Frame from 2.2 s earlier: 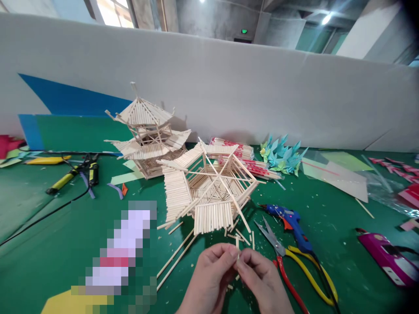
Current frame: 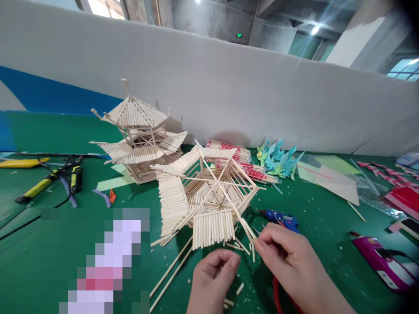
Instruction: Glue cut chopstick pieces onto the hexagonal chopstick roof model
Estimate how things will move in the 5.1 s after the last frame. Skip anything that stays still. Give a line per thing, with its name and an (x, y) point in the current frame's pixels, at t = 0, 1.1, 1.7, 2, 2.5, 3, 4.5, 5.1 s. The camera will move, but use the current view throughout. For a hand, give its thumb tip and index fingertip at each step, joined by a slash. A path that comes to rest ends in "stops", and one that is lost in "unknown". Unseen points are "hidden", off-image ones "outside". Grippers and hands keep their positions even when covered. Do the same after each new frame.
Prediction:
short cut chopstick piece: (249, 231) (235, 227) (236, 230) (242, 235) (253, 246) (266, 259) (237, 265) (254, 234)
left hand: (239, 258)/(238, 264) (235, 254)/(236, 247) (233, 252)/(238, 241) (234, 253)/(238, 244) (233, 254)/(237, 244) (227, 251)/(232, 246) (238, 265)/(238, 277) (239, 258)/(242, 265)
right hand: (257, 243)/(267, 264) (241, 233)/(247, 246) (245, 233)/(247, 249) (240, 230)/(245, 245) (240, 231)/(246, 246) (275, 279)/(290, 306) (244, 283)/(242, 275) (257, 254)/(265, 272)

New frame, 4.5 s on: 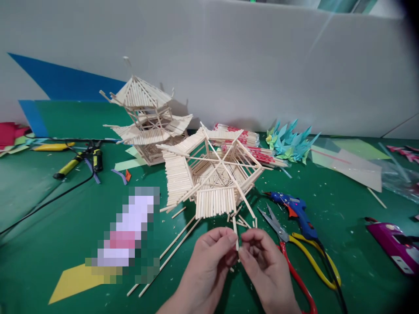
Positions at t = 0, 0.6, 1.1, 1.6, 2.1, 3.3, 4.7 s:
short cut chopstick piece: (236, 234) (253, 208) (237, 198) (236, 198) (237, 199) (238, 198) hidden
left hand: (236, 233)/(235, 243) (238, 227)/(241, 234) (235, 218)/(238, 215) (237, 219)/(241, 220) (238, 218)/(241, 220) (239, 209)/(238, 216) unknown
right hand: (241, 248)/(240, 243) (254, 224)/(261, 240) (246, 207)/(253, 217) (244, 206)/(252, 215) (246, 206)/(252, 216) (247, 203)/(255, 219) (307, 236)/(310, 228)

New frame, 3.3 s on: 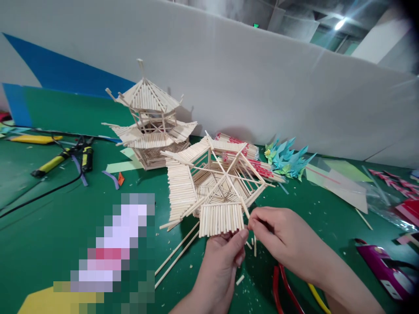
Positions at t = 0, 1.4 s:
right hand: (256, 223)/(264, 240) (308, 258)/(311, 250)

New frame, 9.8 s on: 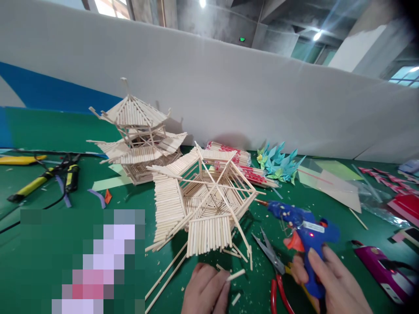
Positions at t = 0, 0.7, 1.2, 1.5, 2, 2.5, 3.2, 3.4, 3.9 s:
short cut chopstick piece: (236, 275) (248, 282) (249, 279) (266, 246) (235, 226) (233, 226) (232, 227) (233, 232) (232, 232)
blue hot glue gun: (306, 230) (298, 236) stops
left hand: (225, 284)/(232, 280) (248, 300)/outside (245, 305)/outside (233, 269)/(233, 276) (236, 249)/(237, 256) (234, 249)/(236, 258) (240, 251)/(242, 258) (240, 251)/(239, 249) (242, 243)/(238, 258)
right hand: (307, 250)/(308, 262) (290, 273)/(281, 263) (253, 285)/(250, 304) (267, 256)/(258, 254) (239, 236)/(250, 251) (238, 231)/(246, 244) (236, 232)/(243, 246) (240, 225)/(248, 245) (251, 230)/(255, 242)

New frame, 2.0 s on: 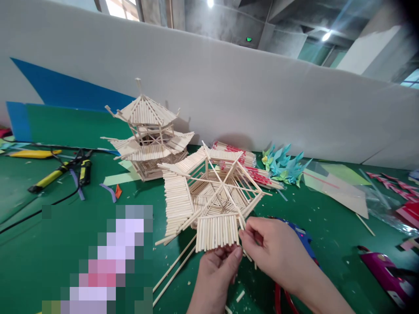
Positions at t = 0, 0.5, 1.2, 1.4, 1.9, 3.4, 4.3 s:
left hand: (243, 246)/(244, 253) (242, 245)/(243, 254) (248, 248)/(249, 255) (248, 248)/(245, 246) (249, 240)/(245, 255) (248, 240)/(242, 260) (248, 241)/(243, 264)
right hand: (246, 234)/(257, 248) (245, 228)/(252, 242) (243, 229)/(250, 243) (247, 223)/(255, 242) (258, 228)/(262, 240) (254, 238)/(251, 250) (258, 240)/(253, 252)

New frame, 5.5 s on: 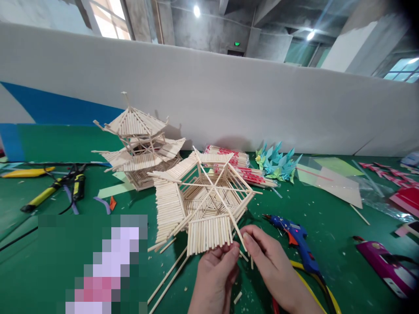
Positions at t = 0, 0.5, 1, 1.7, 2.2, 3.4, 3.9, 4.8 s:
left hand: (242, 246)/(239, 243) (238, 242)/(237, 262) (231, 240)/(234, 262) (227, 238)/(229, 248) (231, 241)/(231, 248) (239, 277)/(234, 302) unknown
right hand: (246, 239)/(243, 248) (241, 234)/(238, 235) (230, 228)/(233, 238) (227, 226)/(229, 236) (230, 226)/(230, 236) (269, 248)/(282, 272) (292, 203)/(292, 204) (306, 238)/(306, 229)

